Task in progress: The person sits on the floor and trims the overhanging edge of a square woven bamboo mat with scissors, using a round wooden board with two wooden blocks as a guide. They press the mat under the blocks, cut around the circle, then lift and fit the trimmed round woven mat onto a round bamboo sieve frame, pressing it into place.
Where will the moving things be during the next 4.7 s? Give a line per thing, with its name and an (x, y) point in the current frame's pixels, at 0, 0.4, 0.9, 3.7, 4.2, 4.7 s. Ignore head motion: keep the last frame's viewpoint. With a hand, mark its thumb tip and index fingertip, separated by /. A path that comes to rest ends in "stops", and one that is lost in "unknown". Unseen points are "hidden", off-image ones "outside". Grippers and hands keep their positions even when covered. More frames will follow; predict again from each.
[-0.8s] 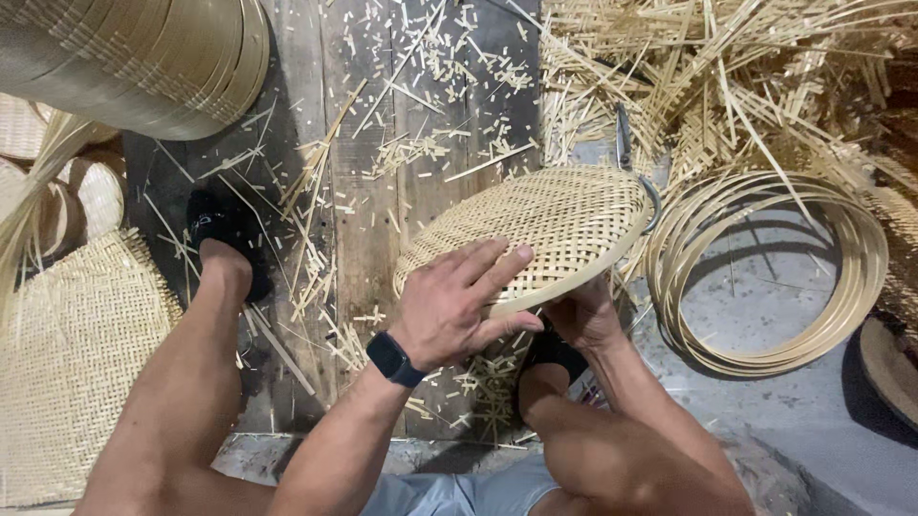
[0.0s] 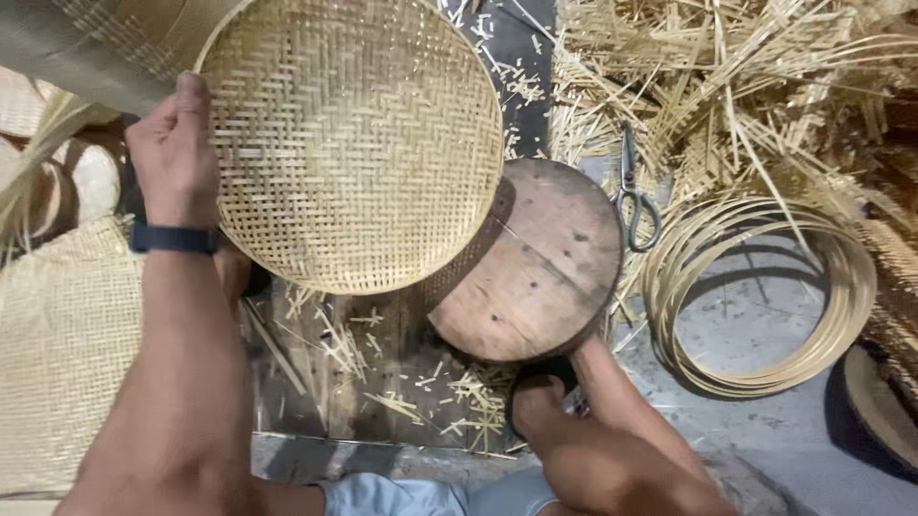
round woven bamboo sieve: (349, 139) (427, 212) (461, 208) outside outside outside
round wooden board: (525, 261) (529, 268) hidden (454, 211) stops
left hand: (193, 77)/(221, 128) (327, 137)/(333, 152) (508, 260)/(503, 205) outside outside outside
right hand: (578, 265)/(543, 252) (611, 300)/(577, 278) (559, 261)/(576, 275) unknown

